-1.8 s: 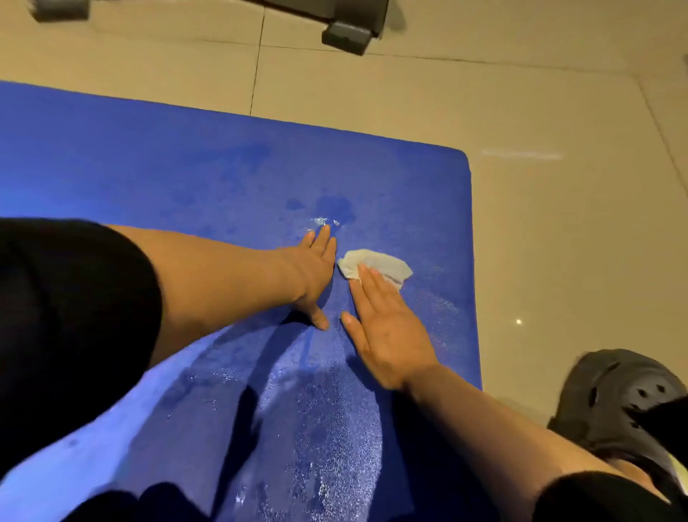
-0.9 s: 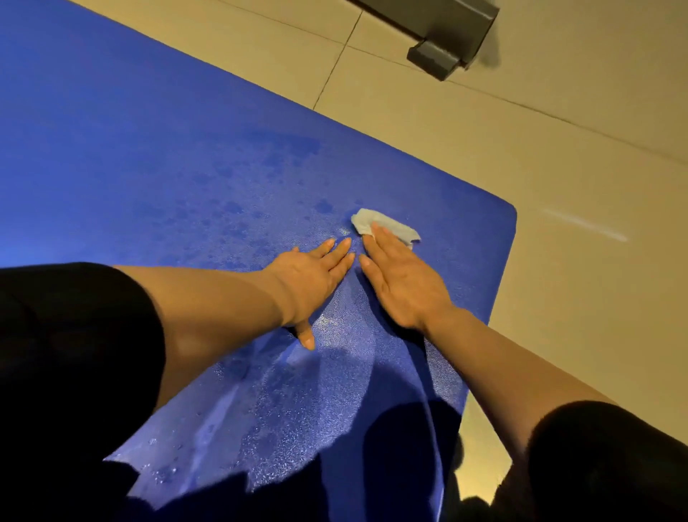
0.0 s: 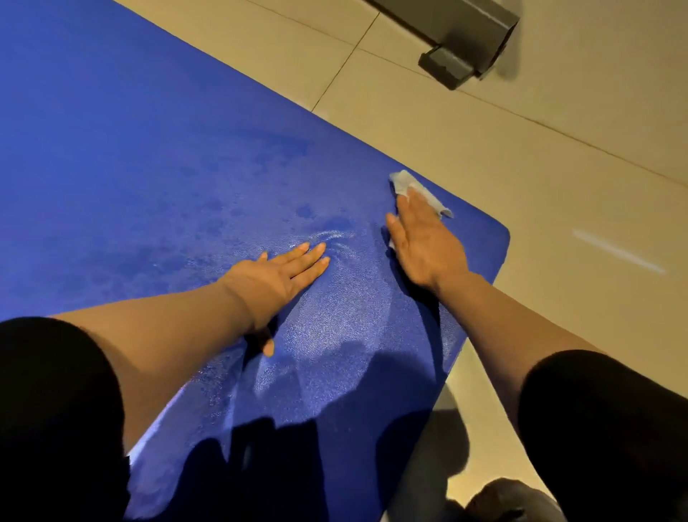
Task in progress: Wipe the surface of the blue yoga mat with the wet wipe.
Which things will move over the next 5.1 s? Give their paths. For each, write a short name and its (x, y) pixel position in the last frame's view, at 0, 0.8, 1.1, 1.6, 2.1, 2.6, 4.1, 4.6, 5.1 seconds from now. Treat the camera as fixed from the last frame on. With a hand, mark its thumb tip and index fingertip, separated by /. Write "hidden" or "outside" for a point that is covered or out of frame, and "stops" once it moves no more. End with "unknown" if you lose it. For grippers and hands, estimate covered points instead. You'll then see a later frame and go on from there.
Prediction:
white wet wipe: (417, 192) (406, 168) (378, 187) (356, 199) (303, 239) (298, 219) (251, 254) (252, 316) (239, 369)
left hand: (270, 362)/(325, 255) (277, 352)/(329, 248) (280, 350)/(275, 236) (280, 332)/(246, 254) (262, 382)/(221, 334) (258, 388)/(218, 344) (263, 396)/(221, 348) (246, 434)/(196, 387) (247, 498)/(180, 461)
right hand: (391, 218)/(401, 191) (381, 198)/(391, 170) (352, 231)/(361, 193) (340, 242)/(346, 203) (290, 290)/(293, 243) (283, 260)/(282, 220) (248, 300)/(245, 257) (245, 382)/(246, 321) (233, 459)/(238, 379)

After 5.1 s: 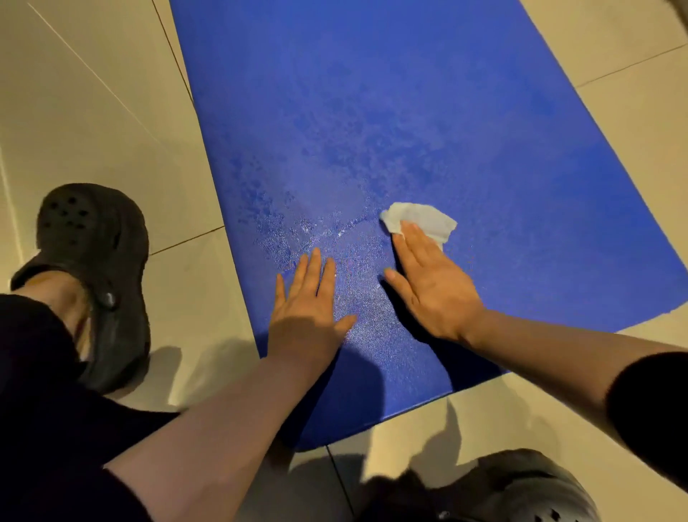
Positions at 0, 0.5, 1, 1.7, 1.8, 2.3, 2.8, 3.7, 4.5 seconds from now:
white wet wipe: (419, 222) (402, 223) (373, 226) (327, 256) (310, 229) (280, 250) (253, 275) (262, 249) (231, 183)
left hand: (351, 314)/(328, 257) (352, 315)/(325, 267) (324, 312)/(292, 272) (276, 302)/(259, 275) (277, 301)/(261, 276) (266, 308)/(246, 281) (257, 318)/(214, 276) (258, 285)/(237, 252) (253, 270)/(235, 244)
right hand: (384, 271)/(397, 235) (370, 277)/(384, 236) (343, 283)/(359, 239) (318, 315)/(321, 272) (295, 275)/(302, 235) (267, 300)/(273, 253) (248, 323)/(245, 289) (257, 299)/(262, 261) (228, 218)/(224, 191)

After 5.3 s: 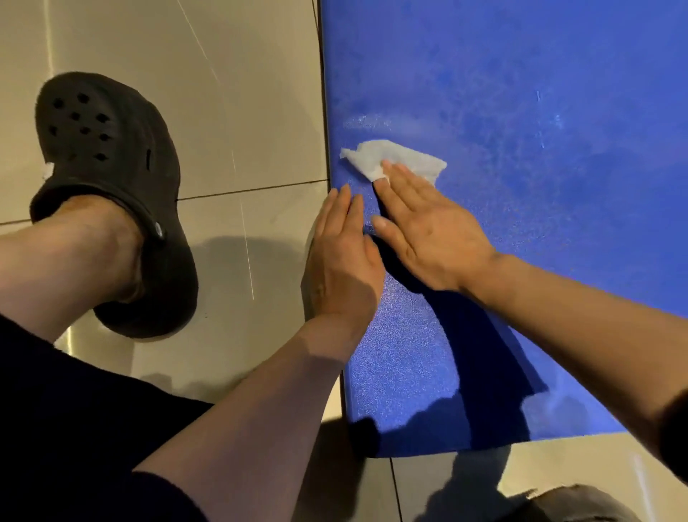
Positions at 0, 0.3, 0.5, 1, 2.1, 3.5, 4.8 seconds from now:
white wet wipe: (393, 161) (422, 148) (433, 157) (442, 159) (473, 139) (537, 145) (603, 165)
left hand: (358, 235)/(351, 196) (378, 234)/(377, 194) (388, 229)/(381, 189) (392, 226)/(383, 189) (390, 237)/(383, 194) (454, 179)/(464, 146) (455, 186)/(463, 147)
right hand: (375, 219)/(383, 178) (397, 199)/(406, 163) (404, 206)/(418, 167) (410, 209)/(426, 170) (426, 164)/(456, 135) (496, 174)/(508, 152) (567, 202)/(570, 176)

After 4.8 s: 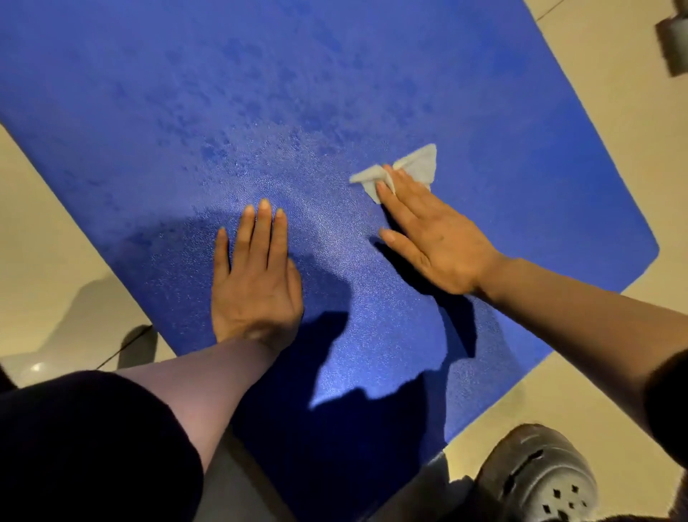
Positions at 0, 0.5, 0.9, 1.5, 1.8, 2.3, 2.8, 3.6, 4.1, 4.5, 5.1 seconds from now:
white wet wipe: (398, 173) (417, 134) (427, 90) (441, 78) (372, 130) (321, 147) (224, 202) (120, 255) (101, 242) (89, 193) (204, 181)
left hand: (282, 257)/(268, 209) (282, 258)/(269, 211) (278, 261)/(265, 215) (285, 256)/(272, 210) (289, 253)/(274, 208) (280, 253)/(268, 210) (200, 321)/(144, 296) (174, 328)/(135, 298) (156, 324)/(132, 295) (161, 301)/(133, 268) (196, 260)/(176, 230)
right hand: (381, 234)/(382, 183) (396, 190)/(402, 145) (399, 132)/(412, 95) (403, 116)/(426, 77) (355, 187)/(355, 133) (310, 197)/(308, 150) (222, 260)/(220, 202) (133, 332)/(128, 266) (122, 313)/(104, 259) (102, 245)/(83, 202) (200, 249)/(200, 188)

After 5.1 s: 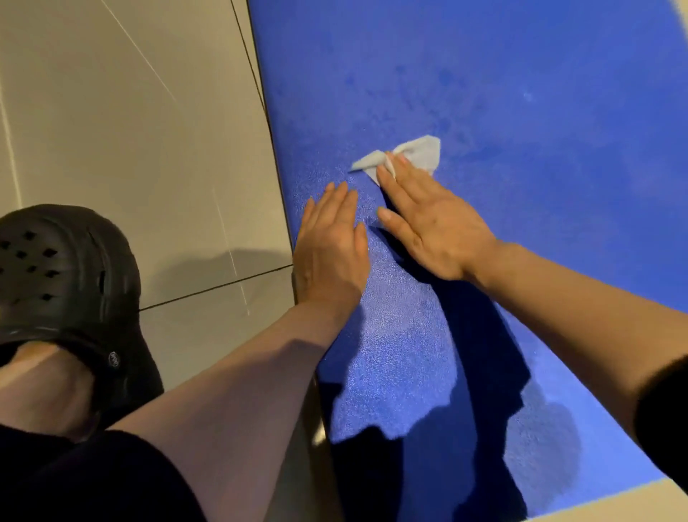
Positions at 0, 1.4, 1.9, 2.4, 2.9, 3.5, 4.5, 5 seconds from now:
white wet wipe: (400, 158) (474, 141) (511, 138) (537, 147) (553, 137) (614, 101) (673, 153) outside
left hand: (354, 222)/(347, 193) (382, 190)/(371, 156) (385, 193)/(374, 156) (387, 196)/(391, 161) (454, 180)/(460, 165) (524, 151)/(520, 119) (561, 198)/(574, 159) (559, 198)/(572, 163)
right hand: (377, 209)/(382, 167) (443, 196)/(455, 158) (468, 184)/(491, 152) (497, 182)/(518, 152) (512, 164)/(538, 136) (571, 119)/(594, 103) (619, 169)/(647, 155) (644, 198)/(682, 188)

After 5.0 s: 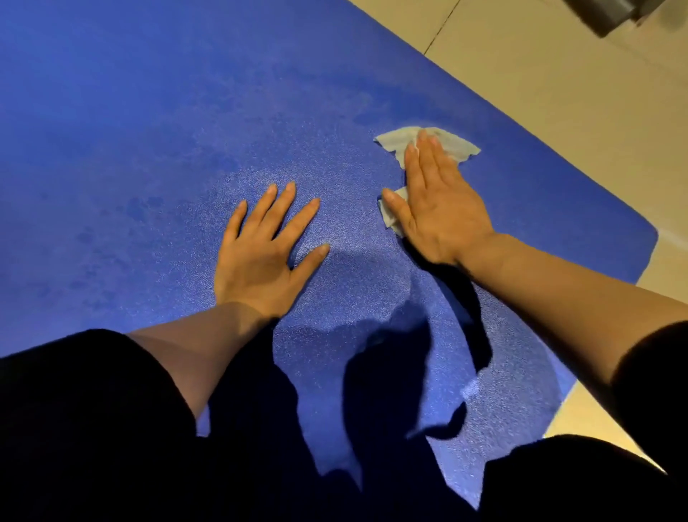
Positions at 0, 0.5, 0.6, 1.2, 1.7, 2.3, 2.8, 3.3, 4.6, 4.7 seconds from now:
white wet wipe: (426, 144) (442, 125) (447, 148) (460, 137) (446, 105) (396, 49) (376, 48) (353, 69) (358, 134) (357, 112)
right hand: (386, 191)/(417, 145) (400, 163)/(432, 126) (404, 192)/(435, 151) (420, 178)/(449, 140) (417, 149)/(430, 109) (384, 84)/(395, 57) (351, 90)/(368, 56) (324, 108)/(340, 73) (340, 196)/(350, 149) (338, 162)/(354, 117)

